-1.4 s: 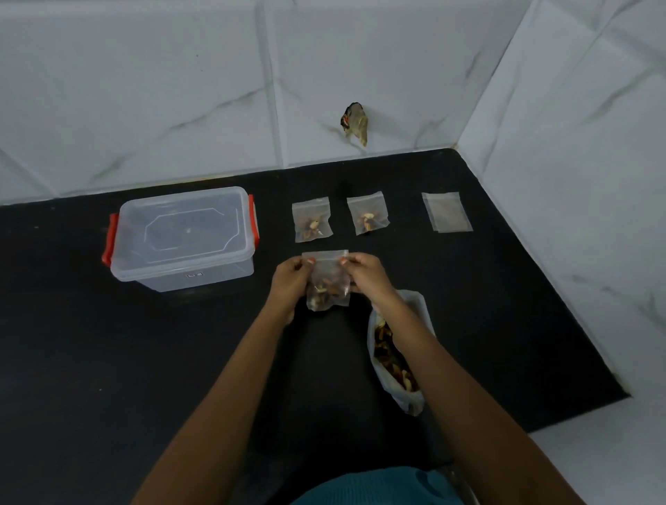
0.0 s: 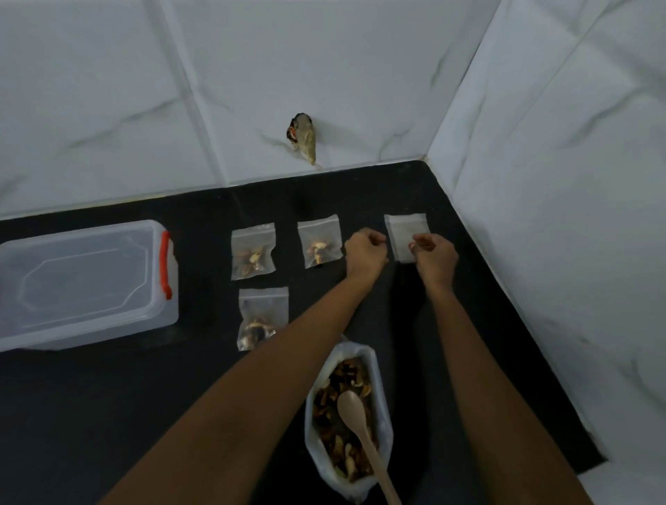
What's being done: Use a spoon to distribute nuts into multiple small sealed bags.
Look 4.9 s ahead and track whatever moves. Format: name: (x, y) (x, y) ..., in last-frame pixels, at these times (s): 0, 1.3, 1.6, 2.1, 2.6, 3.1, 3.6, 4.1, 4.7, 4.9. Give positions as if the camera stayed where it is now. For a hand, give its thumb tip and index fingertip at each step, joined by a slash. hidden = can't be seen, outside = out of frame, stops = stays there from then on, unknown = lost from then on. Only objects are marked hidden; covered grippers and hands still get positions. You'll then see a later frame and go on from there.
small clear zip bag: (407, 235) (413, 236) (415, 238) (410, 239) (331, 374) (271, 453) (270, 502) (272, 479) (283, 451) (300, 456)
left hand: (380, 245)/(381, 238) (393, 232)/(388, 227) (389, 234)/(388, 235) (397, 233)/(391, 230) (316, 353)/(315, 338) (258, 435)/(252, 399) (249, 488)/(263, 483) (256, 477)/(252, 463) (266, 458)/(269, 445) outside/(307, 417)
right hand: (413, 244)/(416, 234) (414, 242)/(427, 235) (430, 236)/(432, 232) (426, 233)/(428, 229) (358, 339)/(365, 317) (298, 438)/(301, 419) (262, 494)/(266, 482) (304, 453)/(302, 440) (314, 442)/(315, 443) (325, 449)/(324, 447)

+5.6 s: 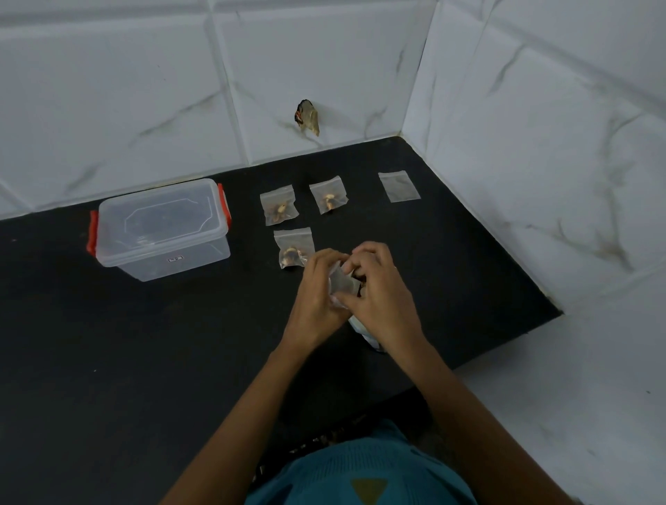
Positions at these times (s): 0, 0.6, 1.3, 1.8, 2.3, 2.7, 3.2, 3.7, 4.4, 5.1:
small clear zip bag: (342, 284) (329, 296) (335, 317) (342, 325) (343, 326) (346, 328) (343, 334) (326, 312) (340, 290) (329, 293)
wooden spoon: (383, 308) (383, 308) (384, 288) (392, 307) (397, 307) (388, 305) (392, 306) (396, 294) (357, 289) (374, 275)
left hand: (363, 297)/(349, 255) (350, 301)/(341, 273) (351, 319)/(342, 306) (361, 328)/(351, 321) (364, 330)/(359, 320) (365, 335)/(359, 321) (362, 345)/(354, 325) (353, 325)/(333, 291) (370, 296)/(350, 272) (357, 300)/(336, 271)
right hand: (331, 291)/(341, 266) (386, 281)/(384, 276) (396, 286)/(391, 279) (400, 301)/(393, 296) (418, 299)/(407, 301) (401, 296)/(394, 299) (415, 301)/(407, 303) (421, 291)/(413, 292) (359, 286)/(351, 277) (390, 272)/(384, 264)

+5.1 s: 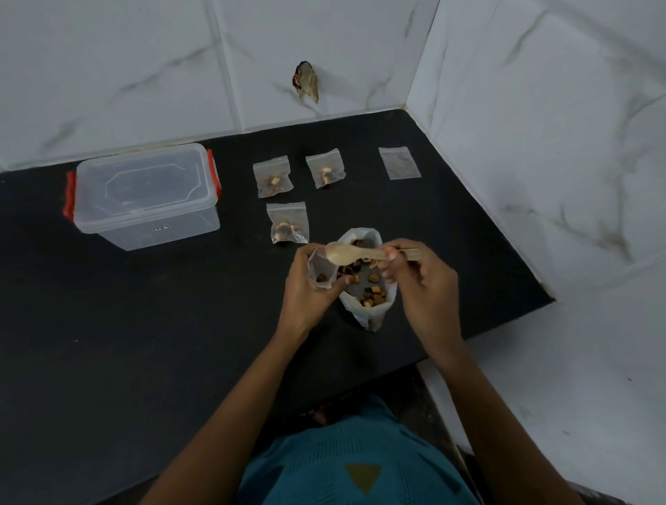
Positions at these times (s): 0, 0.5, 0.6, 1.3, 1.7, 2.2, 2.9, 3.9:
small clear zip bag: (322, 271) (320, 279) (321, 280) (322, 283) (321, 284) (330, 273) (344, 266) (321, 274)
wooden spoon: (369, 254) (383, 272) (381, 273) (379, 278) (386, 275) (398, 264) (363, 268) (387, 258)
left hand: (351, 279)/(330, 249) (343, 283)/(328, 255) (345, 285)/(329, 258) (345, 291)/(331, 265) (346, 291)/(330, 261) (355, 285)/(336, 252) (369, 275)/(349, 246) (345, 279)/(325, 249)
right hand: (387, 252)/(381, 244) (394, 270)/(387, 267) (393, 271)/(385, 270) (396, 273)/(388, 276) (405, 275)/(396, 274) (426, 262)/(417, 260) (368, 269)/(362, 258) (395, 262)/(390, 254)

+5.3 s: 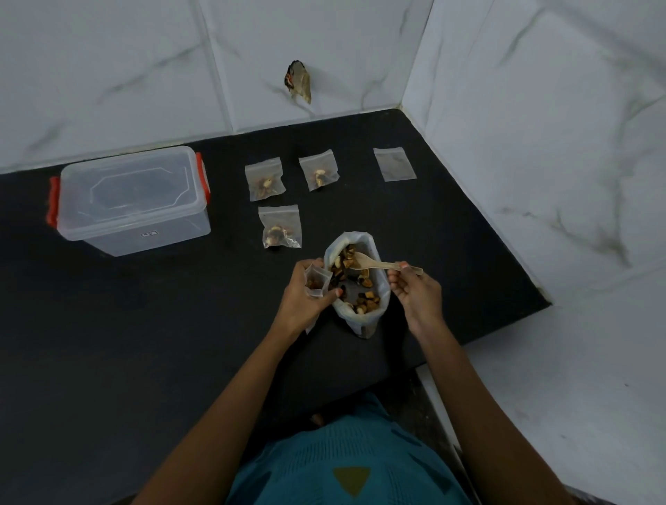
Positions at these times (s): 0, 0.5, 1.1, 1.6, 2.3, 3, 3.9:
small clear zip bag: (316, 282) (323, 272) (338, 270) (337, 276) (325, 275) (324, 280) (338, 274)
wooden spoon: (382, 266) (391, 262) (367, 262) (353, 277) (396, 249) (371, 294) (371, 308)
left hand: (340, 289)/(323, 260) (348, 283)/(328, 252) (361, 283)/(341, 249) (360, 281)/(345, 256) (352, 285)/(324, 238) (356, 290)/(326, 242) (363, 291)/(332, 226)
right hand: (401, 265)/(395, 265) (417, 261)/(407, 257) (382, 258)/(373, 255) (353, 276)/(346, 272) (425, 245)/(417, 241) (379, 290)/(379, 290) (358, 267)/(354, 262)

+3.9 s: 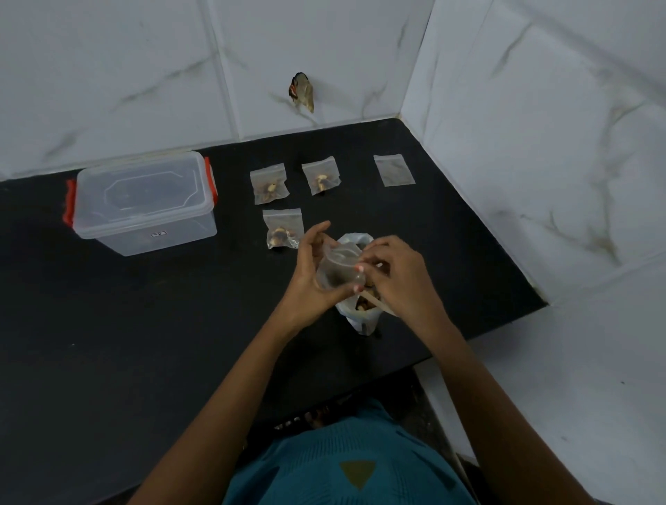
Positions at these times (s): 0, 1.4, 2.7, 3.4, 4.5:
small clear zip bag: (339, 269) (336, 253) (334, 256) (340, 254) (345, 256)
left hand: (363, 285)/(333, 223) (333, 235)/(336, 224) (335, 233)/(333, 222) (322, 229)/(327, 221) (335, 235)/(339, 218)
right hand: (358, 262)/(355, 258) (361, 233)/(360, 222) (349, 231)/(342, 227) (348, 233)/(342, 228) (334, 238)/(337, 228)

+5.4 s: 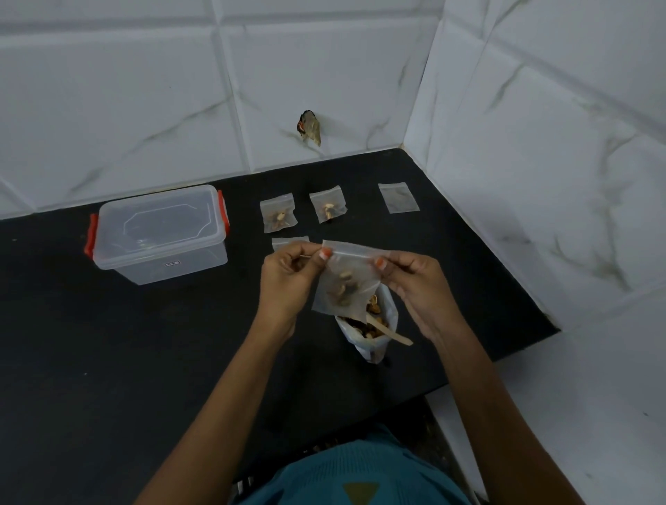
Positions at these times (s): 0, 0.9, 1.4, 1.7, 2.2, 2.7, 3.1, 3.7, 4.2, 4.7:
small clear zip bag: (348, 280) (349, 258) (336, 242) (343, 242) (347, 242) (339, 237) stops
small clear zip bag: (399, 198) (399, 198) (399, 198) (399, 198) (399, 198) (396, 195) (397, 195) (386, 204) (355, 283) (336, 314)
left hand: (325, 252)/(331, 250) (321, 232)/(311, 220) (332, 235)/(318, 211) (337, 236)/(326, 213) (346, 238)/(341, 220) (382, 197)/(378, 192) (386, 198)/(382, 193) (377, 200)/(365, 192) (345, 269)/(346, 254) (339, 302)/(333, 297)
right hand: (373, 262)/(367, 254) (367, 243)/(379, 224) (354, 249)/(346, 225) (358, 239)/(350, 226) (367, 234)/(355, 228) (410, 200)/(409, 192) (407, 203)/(414, 193) (397, 210)/(399, 201) (375, 263)/(366, 257) (334, 308)/(335, 316)

